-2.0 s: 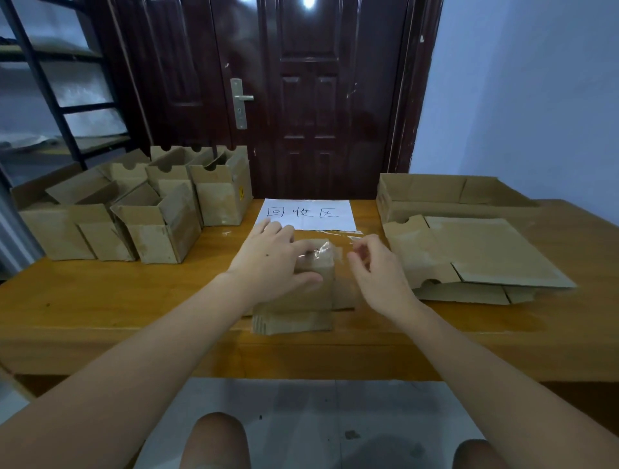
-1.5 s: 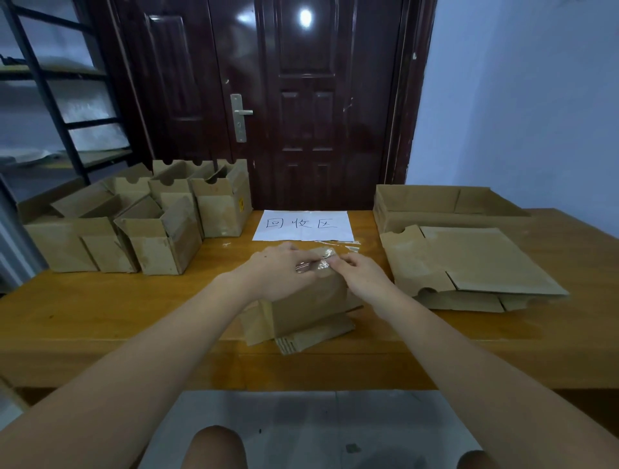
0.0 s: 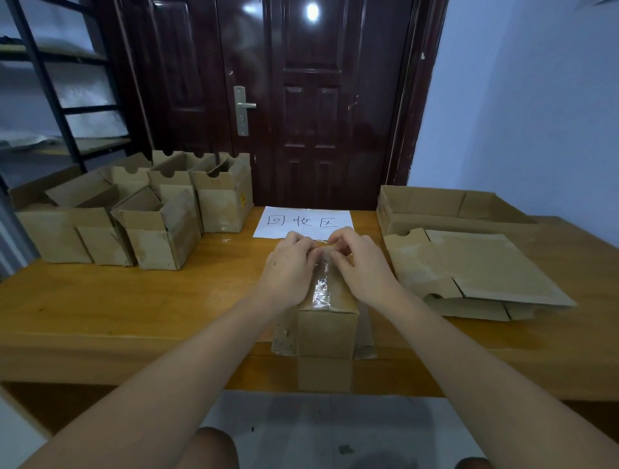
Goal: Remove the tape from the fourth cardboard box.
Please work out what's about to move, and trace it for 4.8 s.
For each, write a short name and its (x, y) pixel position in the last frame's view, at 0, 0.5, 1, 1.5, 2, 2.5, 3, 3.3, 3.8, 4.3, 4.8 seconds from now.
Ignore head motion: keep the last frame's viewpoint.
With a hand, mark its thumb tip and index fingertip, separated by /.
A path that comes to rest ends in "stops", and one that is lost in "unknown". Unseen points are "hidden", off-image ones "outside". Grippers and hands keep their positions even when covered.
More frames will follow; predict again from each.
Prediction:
strip of clear tape: (322, 282) (324, 284) (325, 286) (324, 284) (327, 285) (330, 285) (329, 284) (334, 279) (335, 285) (341, 297) (351, 298)
left hand: (317, 246)/(317, 254) (323, 250)/(324, 254) (325, 252)/(326, 257) (320, 253)/(320, 261) (323, 264)/(323, 273) (326, 263)/(331, 272) (325, 272)/(327, 276) (329, 273)/(333, 268) (327, 285)/(326, 287) (341, 305)/(334, 283) (337, 300)/(340, 296)
right hand: (330, 252)/(327, 244) (331, 255)/(330, 252) (330, 259)/(329, 254) (328, 262)/(326, 250) (330, 265)/(326, 258) (333, 271)/(328, 255) (333, 267)/(326, 262) (332, 281)/(327, 267) (335, 293)/(330, 276) (343, 298)/(334, 292) (342, 311)/(337, 291)

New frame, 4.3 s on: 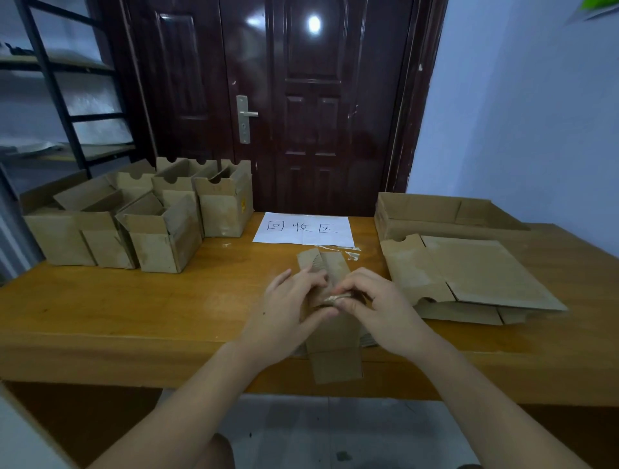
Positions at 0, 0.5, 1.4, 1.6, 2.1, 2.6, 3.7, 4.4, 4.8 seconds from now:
small brown cardboard box: (333, 314) (333, 320) (324, 309) (324, 309) (324, 309) (324, 309) (324, 288) stops
strip of clear tape: (336, 299) (345, 299) (352, 239) (359, 217) (399, 218) hidden hidden hidden hidden
left hand: (336, 307)/(330, 285) (332, 301)/(335, 298) (341, 226)/(334, 251) (356, 208)/(346, 228) (357, 209)/(347, 214) (337, 215)/(335, 210) (315, 280)/(307, 251) (292, 280)/(282, 254) (288, 288)/(290, 271)
right hand: (337, 300)/(328, 294) (337, 312)/(332, 293) (343, 242)/(343, 230) (360, 219)/(362, 217) (412, 213)/(403, 205) (377, 217)/(370, 208) (376, 276)/(341, 254) (357, 283)/(356, 248) (362, 285)/(355, 256)

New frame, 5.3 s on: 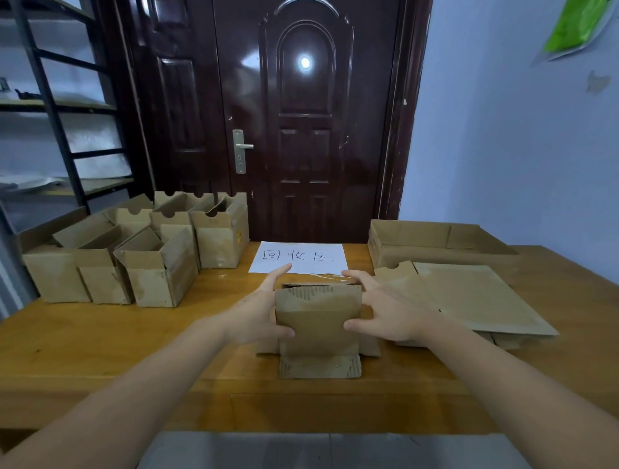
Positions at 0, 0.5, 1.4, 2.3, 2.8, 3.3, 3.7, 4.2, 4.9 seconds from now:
small brown cardboard box: (318, 327) (316, 329) (313, 322) (300, 302) (307, 340) (308, 339) (308, 338) (307, 338) (413, 265)
left hand: (298, 335)/(303, 278) (297, 339)/(305, 287) (288, 331)/(265, 283) (268, 287)/(267, 266) (284, 367)/(280, 314) (286, 368)/(282, 326) (286, 368)/(284, 322) (289, 368)/(279, 313) (404, 295)/(370, 245)
right hand: (342, 323)/(333, 308) (339, 326)/(331, 291) (338, 323)/(361, 278) (328, 341)/(335, 269) (335, 364)/(334, 308) (333, 363)/(336, 304) (334, 362)/(336, 305) (330, 365)/(343, 307) (451, 292)/(457, 242)

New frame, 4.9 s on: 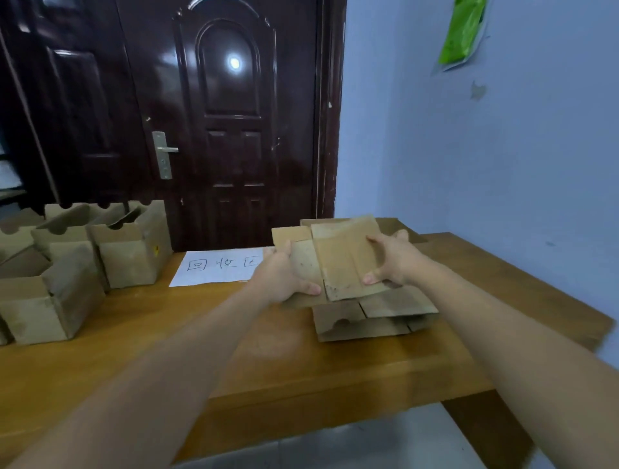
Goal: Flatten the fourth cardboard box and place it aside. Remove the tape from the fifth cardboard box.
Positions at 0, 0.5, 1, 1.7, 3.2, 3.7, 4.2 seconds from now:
small brown cardboard box: (332, 261) (359, 305) (357, 307) (359, 300) hidden (374, 286) (374, 286)
small scuffed cardboard box: (46, 295) (46, 295) (46, 295) (46, 295) (48, 293) (130, 301) (191, 301)
left hand: (322, 292)/(291, 245) (356, 316)/(331, 286) (354, 311)/(347, 289) (351, 303)/(345, 281) (21, 298)/(17, 271) (111, 315)/(111, 286) (182, 320)/(187, 293)
right hand: (365, 283)/(369, 235) (398, 314)/(392, 301) (381, 311)/(381, 294) (383, 304)/(380, 296) (57, 285)/(52, 283) (162, 288)/(158, 286) (188, 338)/(215, 292)

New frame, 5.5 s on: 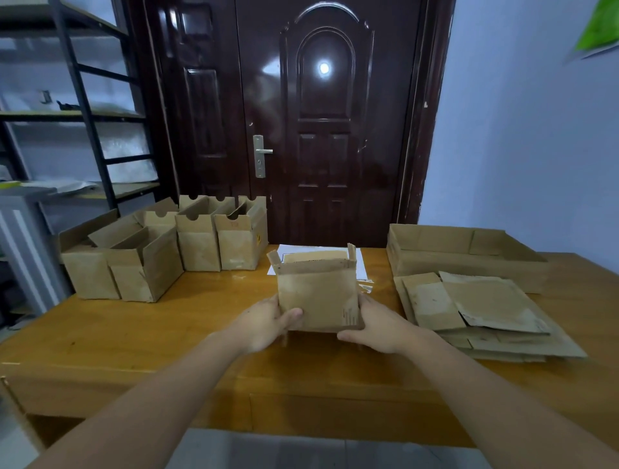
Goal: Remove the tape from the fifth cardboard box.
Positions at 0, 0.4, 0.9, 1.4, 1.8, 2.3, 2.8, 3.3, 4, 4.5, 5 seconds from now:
small scuffed cardboard box: (317, 292) (321, 255) (324, 314) (313, 320) (309, 313) (290, 321) (302, 327) (317, 324) (338, 324) stops
left hand: (302, 308)/(292, 301) (306, 276)/(287, 292) (293, 275)/(278, 312) (282, 287)/(267, 325) (273, 276)/(267, 319) (258, 276)/(248, 316) (284, 292)/(251, 318) (311, 325)/(313, 298) (331, 327)/(333, 309) (345, 332)/(338, 304) (345, 329)/(337, 305)
right hand: (335, 335)/(340, 289) (354, 264)/(360, 286) (349, 269)/(352, 271) (331, 290)/(338, 270) (319, 312)/(336, 264) (305, 343)/(323, 275) (327, 285)/(327, 281) (335, 281)/(329, 275) (351, 325)/(345, 306) (349, 323)/(342, 302) (348, 323)/(342, 302)

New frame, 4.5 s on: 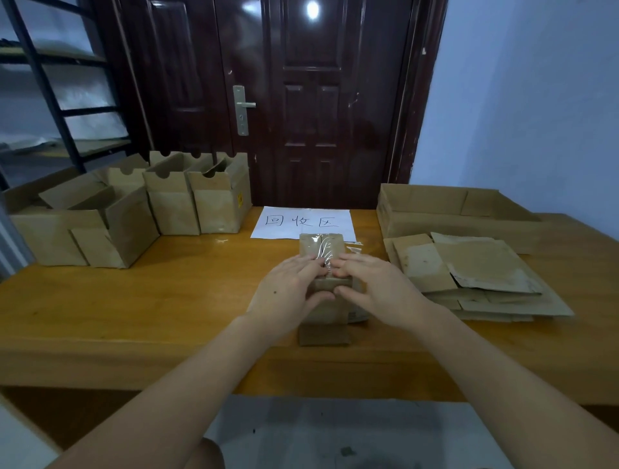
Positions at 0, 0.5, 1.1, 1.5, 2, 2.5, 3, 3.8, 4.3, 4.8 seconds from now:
left hand: (332, 296)/(325, 268) (332, 293)/(324, 268) (331, 291)/(326, 265) (333, 299)/(328, 263) (321, 277)/(322, 279) (322, 289)/(321, 275) (320, 286)/(320, 267) (325, 280)/(319, 275) (320, 278)/(318, 279) (325, 282)/(319, 273)
right hand: (337, 287)/(329, 265) (335, 287)/(330, 265) (338, 292)/(325, 268) (339, 301)/(331, 291) (336, 283)/(335, 285) (334, 281)/(331, 276) (329, 297)/(324, 271) (329, 283)/(327, 273) (328, 285)/(325, 273) (323, 284)/(317, 268)

